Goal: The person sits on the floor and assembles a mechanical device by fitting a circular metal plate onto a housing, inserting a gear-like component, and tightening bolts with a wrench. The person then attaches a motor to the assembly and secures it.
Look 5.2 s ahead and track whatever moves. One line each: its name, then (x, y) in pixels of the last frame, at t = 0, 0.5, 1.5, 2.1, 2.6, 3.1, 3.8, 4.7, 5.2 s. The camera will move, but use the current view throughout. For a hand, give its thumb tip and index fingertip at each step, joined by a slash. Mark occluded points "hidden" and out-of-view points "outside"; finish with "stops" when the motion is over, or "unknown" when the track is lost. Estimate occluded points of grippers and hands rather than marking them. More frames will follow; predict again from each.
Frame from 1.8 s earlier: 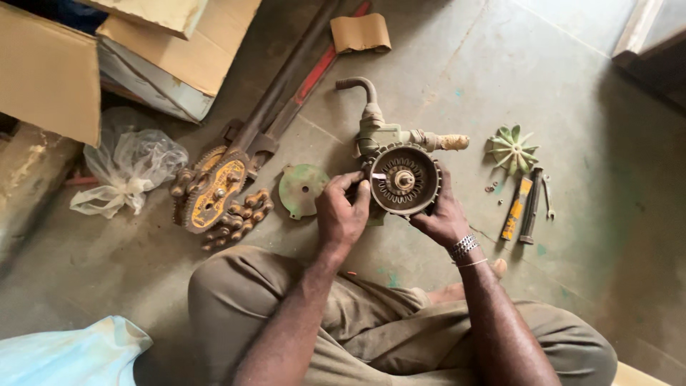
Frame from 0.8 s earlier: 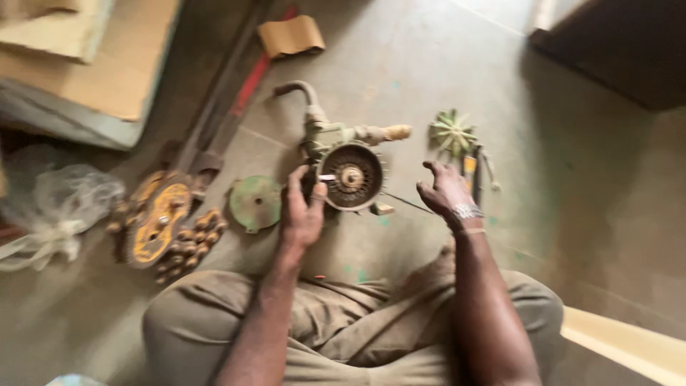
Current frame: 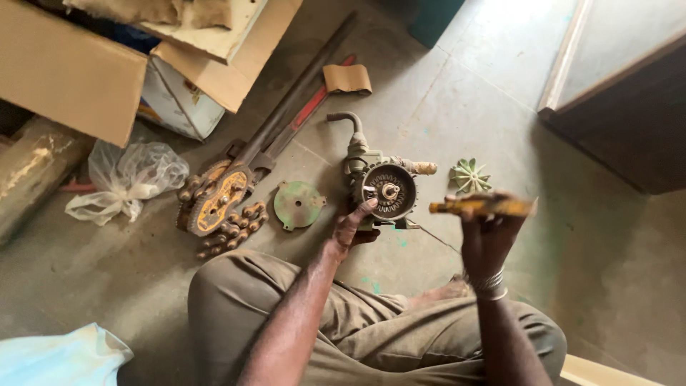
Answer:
yellow metal chisel: (482, 207) (426, 218) (388, 163) (415, 155) (378, 159) (368, 192) (464, 161) (454, 198) (456, 197)
left hand: (373, 202)/(370, 195) (372, 200)/(367, 193) (379, 213)/(370, 190) (376, 216)/(373, 184) (379, 215)/(374, 179) (386, 221)/(380, 181) (382, 219)/(376, 186) (382, 219)/(376, 185) (389, 211)/(357, 177)
right hand: (464, 212)/(490, 198) (421, 221)/(433, 210) (403, 163)/(424, 139) (403, 156)/(429, 147) (397, 164)/(415, 139) (372, 191)/(373, 181) (446, 156)/(491, 153) (436, 197)/(469, 180) (440, 198)/(488, 172)

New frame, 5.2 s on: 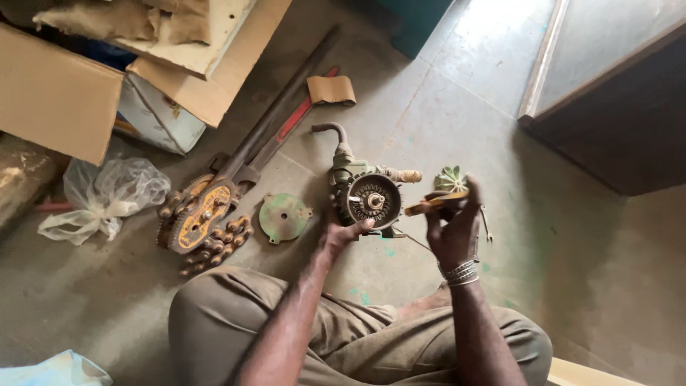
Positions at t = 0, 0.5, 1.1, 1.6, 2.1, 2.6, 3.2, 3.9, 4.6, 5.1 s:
yellow metal chisel: (437, 203) (413, 235) (408, 240) (417, 246) stops
round green metal cover plate: (284, 217) (284, 217) (284, 217) (284, 217) (284, 217) (284, 217) (284, 217) (282, 194) (437, 238) (404, 198)
left hand: (374, 218)/(341, 185) (385, 203)/(392, 192) (387, 204)/(393, 194) (378, 205)/(387, 196) (389, 208)/(387, 197) (385, 209)/(393, 197) (286, 192)/(280, 163) (320, 201)/(284, 159) (421, 273)/(469, 201) (387, 241)/(393, 152)
right hand: (424, 204)/(468, 177) (411, 240)/(420, 211) (417, 229)/(415, 206) (398, 229)/(401, 193) (396, 231)/(401, 193) (408, 218)/(409, 195) (472, 209)/(485, 193) (490, 191)/(510, 171) (411, 267)/(447, 182) (402, 235)/(408, 163)

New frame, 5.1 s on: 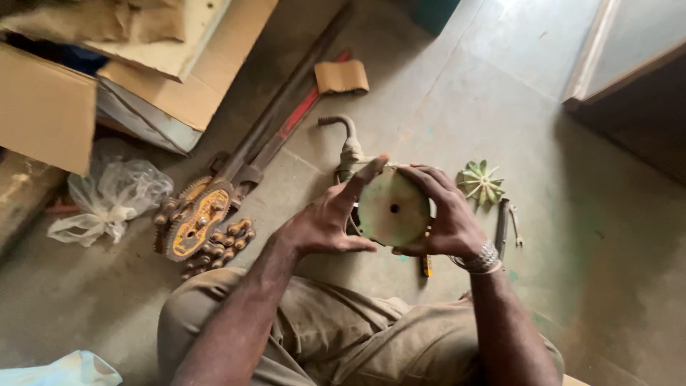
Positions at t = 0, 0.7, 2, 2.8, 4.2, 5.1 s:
left hand: (378, 253)/(380, 157) (391, 254)/(359, 169) (392, 255)/(350, 181) (389, 251)/(348, 184) (388, 240)/(349, 179) (391, 247)/(347, 176)
right hand: (396, 247)/(402, 168) (410, 234)/(403, 172) (413, 232)/(409, 178) (413, 230)/(405, 179) (387, 248)/(390, 190) (389, 248)/(392, 199)

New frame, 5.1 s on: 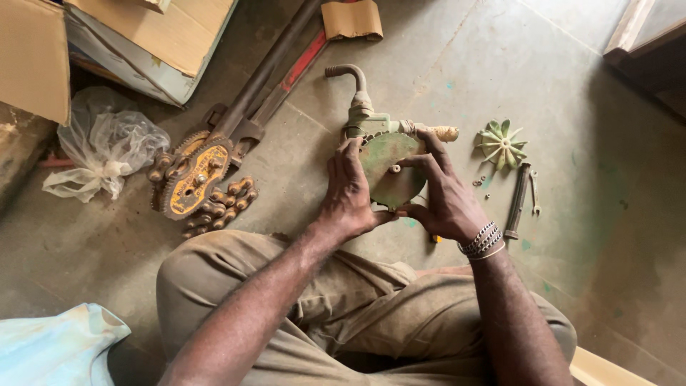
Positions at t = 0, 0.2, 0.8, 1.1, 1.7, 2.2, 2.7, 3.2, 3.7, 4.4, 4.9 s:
yellow metal chisel: (435, 235) (435, 235) (435, 235) (435, 235) (497, 164) (360, 161) (420, 156) (433, 175) (409, 161) (406, 181) (349, 166)
round green metal cover plate: (392, 169) (393, 173) (390, 177) (394, 174) (393, 179) (382, 181) (386, 176) (386, 176) (384, 174) (386, 176) (382, 171)
left hand: (401, 214)/(356, 135) (387, 198)/(361, 139) (365, 172)/(357, 149) (367, 172)/(361, 142) (369, 178)/(353, 151) (367, 179)/(355, 153) (373, 188)/(350, 147) (374, 186)/(351, 148) (374, 185)/(351, 147) (376, 201)/(349, 141) (377, 199)/(350, 143)
right hand: (398, 214)/(404, 162) (398, 216)/(413, 148) (399, 219)/(415, 145) (454, 183)/(460, 175) (477, 162)/(501, 145) (383, 159)/(395, 144) (423, 157)/(442, 139) (414, 167)/(422, 154) (407, 159)/(413, 147) (391, 172)/(397, 159) (368, 167)/(366, 155)

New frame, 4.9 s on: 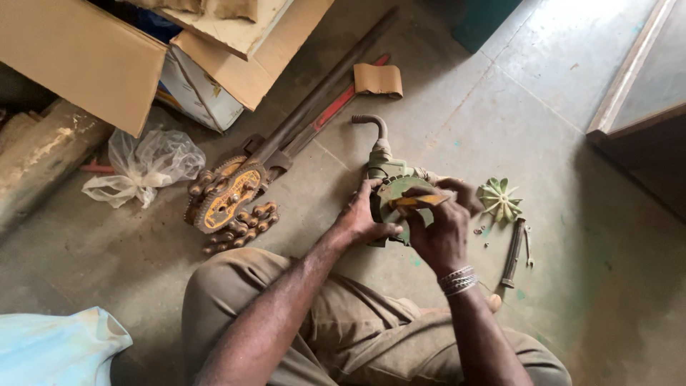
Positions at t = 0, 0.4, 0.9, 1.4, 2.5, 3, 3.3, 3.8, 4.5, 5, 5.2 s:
yellow metal chisel: (418, 200) (425, 200) (465, 215) (457, 204) (458, 206) (455, 217) (520, 267) (533, 252) (461, 198) (443, 199) (450, 202)
left hand: (399, 233)/(377, 180) (399, 231)/(377, 179) (399, 217)/(380, 183) stops
right hand: (406, 204)/(407, 193) (409, 203)/(413, 191) (447, 214)/(451, 206) (438, 202)/(449, 189) (439, 205)/(449, 195) (437, 215)/(439, 205) (479, 247)/(498, 233) (481, 233)/(498, 221) (436, 198)/(442, 196) (422, 195)/(429, 186) (426, 199)/(430, 191)

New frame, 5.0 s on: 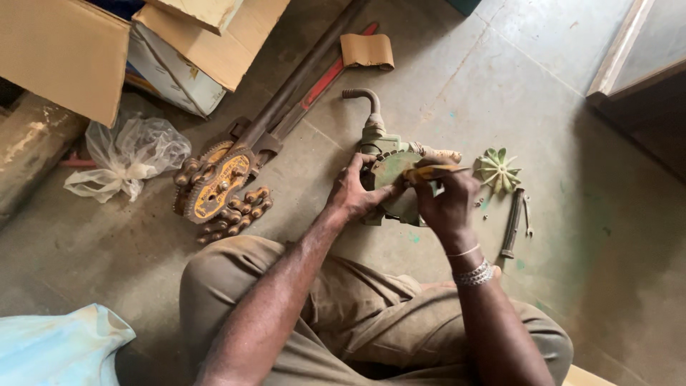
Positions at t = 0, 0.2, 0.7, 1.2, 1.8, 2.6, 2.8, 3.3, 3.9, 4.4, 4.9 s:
yellow metal chisel: (434, 172) (442, 174) (437, 172) (450, 182) (448, 185) (520, 228) (440, 199) (454, 181) (427, 174) (431, 165) (454, 173)
right hand: (413, 169)/(419, 158) (417, 173)/(421, 164) (411, 172)/(419, 161) (426, 182)/(430, 178) (424, 189)/(427, 183) (491, 228)/(501, 210) (423, 196)/(432, 192) (432, 174)/(440, 176) (400, 165)/(411, 164) (410, 167)/(420, 162) (427, 170)/(436, 164)

